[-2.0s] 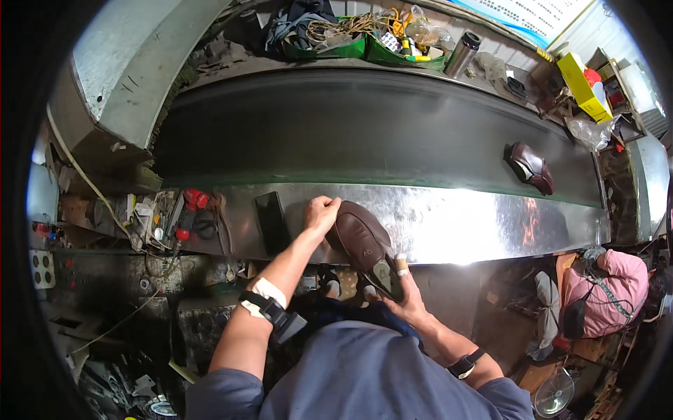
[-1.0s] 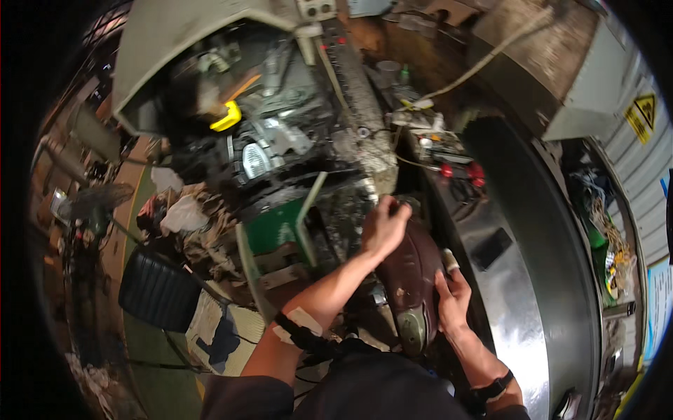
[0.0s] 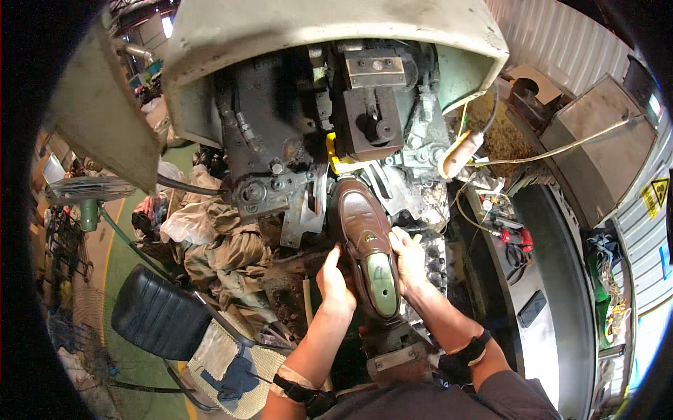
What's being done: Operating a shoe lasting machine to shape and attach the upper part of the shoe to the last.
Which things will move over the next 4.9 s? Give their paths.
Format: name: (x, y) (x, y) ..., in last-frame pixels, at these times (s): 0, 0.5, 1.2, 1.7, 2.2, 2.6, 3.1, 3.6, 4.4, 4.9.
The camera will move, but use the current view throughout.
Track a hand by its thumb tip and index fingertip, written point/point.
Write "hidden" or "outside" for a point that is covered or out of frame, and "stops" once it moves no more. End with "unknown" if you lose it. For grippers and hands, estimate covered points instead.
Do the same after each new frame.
brown leather shoe on green last: (365, 244) (366, 246) (367, 249) (368, 246) (366, 246) (366, 246) (361, 246) (359, 247) (338, 242) (359, 250)
left hand: (338, 244)/(349, 240) (336, 250)/(347, 246) (338, 247)/(350, 243) (340, 246)/(356, 243) (326, 266)/(328, 263) (363, 277)/(325, 255) (384, 275)/(335, 248) (374, 272)/(333, 247) (346, 269)/(309, 241) (366, 270)/(327, 245)
right hand: (390, 235)/(389, 229) (389, 238)/(390, 228) (391, 232)/(386, 225) (396, 243)/(377, 238) (404, 254)/(404, 248) (419, 280)/(420, 258) (405, 284)/(407, 274) (405, 281)/(404, 272) (396, 280)/(391, 276) (399, 277)/(397, 273)

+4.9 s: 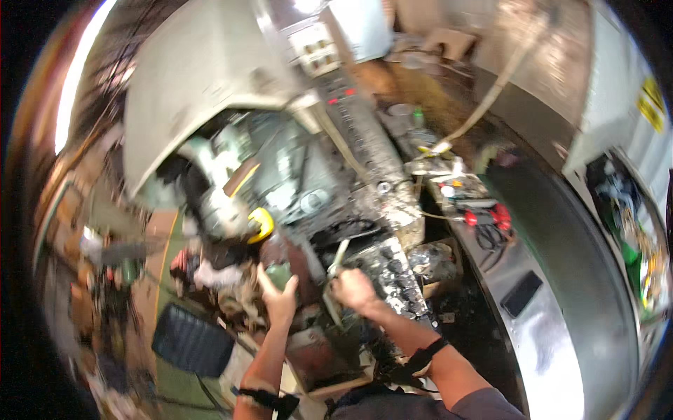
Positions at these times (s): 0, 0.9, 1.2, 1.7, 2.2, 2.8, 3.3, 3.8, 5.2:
brown leather shoe on green last: (280, 262) (279, 262) (280, 259) (290, 333) (424, 374) (596, 378) (605, 410) stops
left hand: (293, 278)/(259, 262) (276, 315)/(274, 305) (273, 311)/(272, 301) (286, 316)/(281, 284) (412, 336)/(432, 316) (508, 351)/(515, 331) (531, 264)/(532, 248) (527, 199)/(525, 193) (545, 328)/(559, 328)
right hand: (334, 282)/(337, 278) (291, 304)/(300, 250) (298, 297)/(299, 249) (342, 379)/(347, 346) (417, 408)/(455, 390) (609, 390)/(603, 384) (567, 386)/(574, 383) (573, 308)/(583, 307) (568, 396)/(572, 389)

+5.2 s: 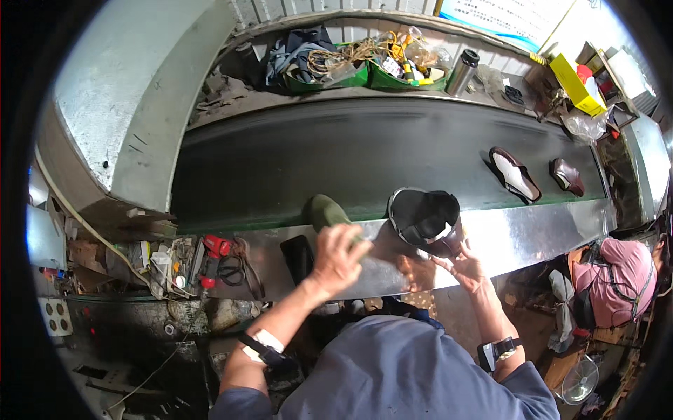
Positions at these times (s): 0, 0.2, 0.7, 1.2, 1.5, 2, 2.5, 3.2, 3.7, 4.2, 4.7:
brown leather shoe upper: (426, 222) (431, 222) (376, 247) (388, 264) (389, 266) (352, 315) (249, 419) (226, 409) (230, 401) (227, 399) (220, 392)
green shoe last: (331, 218) (379, 249) (405, 279) (419, 293) (424, 297) (390, 372) outside outside outside outside (265, 390)
left hand: (357, 261)/(366, 246) (410, 298)/(420, 291) (353, 213)/(353, 217) (369, 233)/(353, 235) (377, 236)/(355, 238) (298, 329)/(289, 330) outside outside outside outside outside
right hand: (464, 242)/(460, 226) (472, 239)/(462, 233) (408, 303)/(408, 291) (421, 311)/(430, 279) (419, 313)/(427, 279) (355, 337)/(342, 309) outside outside outside/(209, 409) outside/(209, 396) (237, 361)/(235, 339)

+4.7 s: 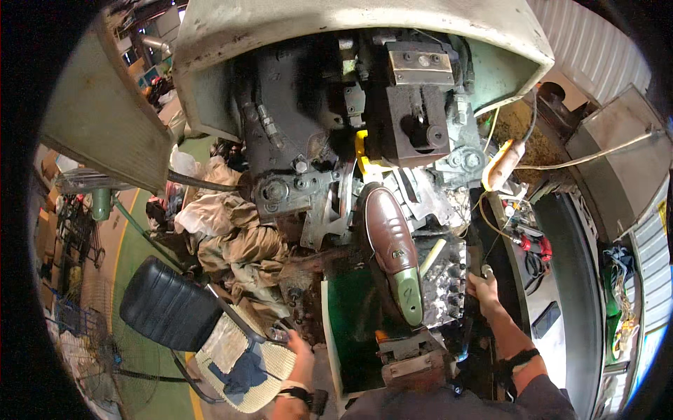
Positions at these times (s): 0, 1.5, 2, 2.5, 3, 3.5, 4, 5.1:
brown leather shoe upper: (387, 236) (363, 231) (371, 238) (382, 238) (389, 246) (389, 246) (387, 246) (557, 376)
green shoe last: (408, 294) (380, 275) (387, 284) (397, 288) (406, 298) (406, 298) (402, 292) (566, 383)
left hand: (288, 328)/(295, 326) (371, 264)/(352, 251) (372, 253)/(372, 247) (375, 257)/(384, 242) (332, 346)/(315, 329) (342, 351)/(329, 339) (347, 366)/(335, 355) (530, 361)/(527, 346)
right hand: (471, 272)/(478, 266) (426, 285)/(433, 272) (429, 283)/(435, 272) (434, 277)/(445, 250) (442, 275)/(452, 270) (445, 271)/(450, 246) (391, 299)/(423, 247) (559, 384)/(559, 375)

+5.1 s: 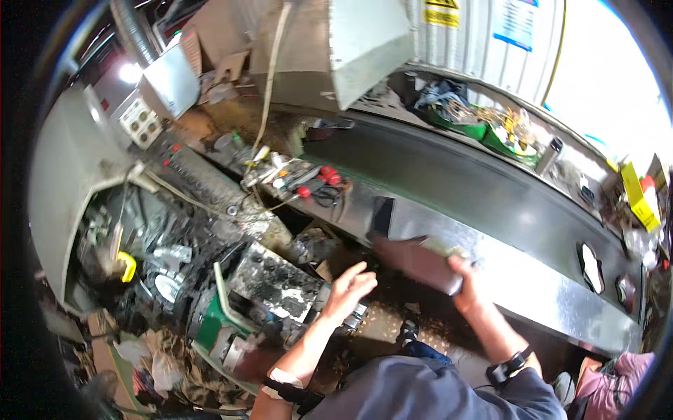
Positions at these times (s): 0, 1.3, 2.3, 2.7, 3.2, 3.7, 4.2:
brown leather shoe upper: (419, 265) (565, 238) stops
brown leather shoe upper: hidden hidden (415, 189) (470, 250) (490, 254) (438, 246) (436, 264)
green shoe last: hidden hidden hidden (389, 151) (440, 238) (439, 279) (441, 296)
left hand: (368, 277)/(364, 264) (334, 149)/(332, 138) (339, 152)/(334, 146) (379, 166)/(387, 153) (442, 287)/(453, 284) (433, 218)/(430, 222) (431, 229)/(423, 234)
right hand: (452, 261)/(452, 250) (451, 225)/(459, 211) (441, 202)/(463, 206) (506, 270)/(495, 273) (509, 278)/(503, 277) (431, 304)/(433, 289) (434, 313)/(453, 288)

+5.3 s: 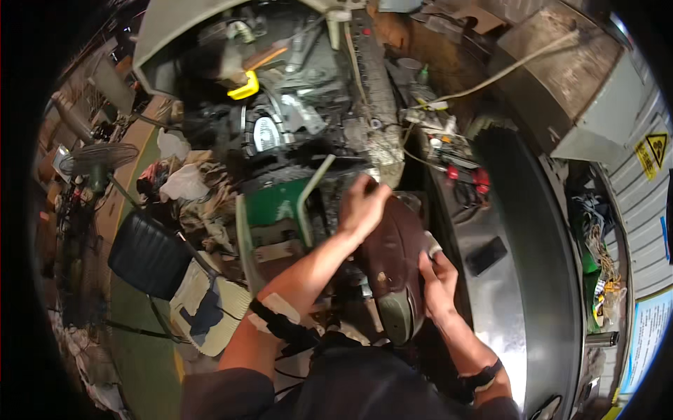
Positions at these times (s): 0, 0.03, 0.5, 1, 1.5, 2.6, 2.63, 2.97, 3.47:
brown leather shoe upper: (392, 252) (374, 249) (262, 175) (272, 144) (286, 162) stops
green shoe last: (395, 313) (381, 310) (281, 220) (282, 180) (296, 207) (290, 213) stops
left hand: (388, 190)/(381, 191) (361, 176)/(356, 179) (229, 178)/(249, 172) (243, 157)/(256, 156) (259, 170)/(270, 172) stops
right hand: (422, 259)/(425, 247) (404, 248)/(403, 239) (293, 172)/(292, 168) (296, 152)/(293, 150) (305, 161)/(309, 155) (303, 164)/(312, 157) (302, 164)/(311, 157) (301, 161)/(310, 157) (298, 161)/(308, 155)

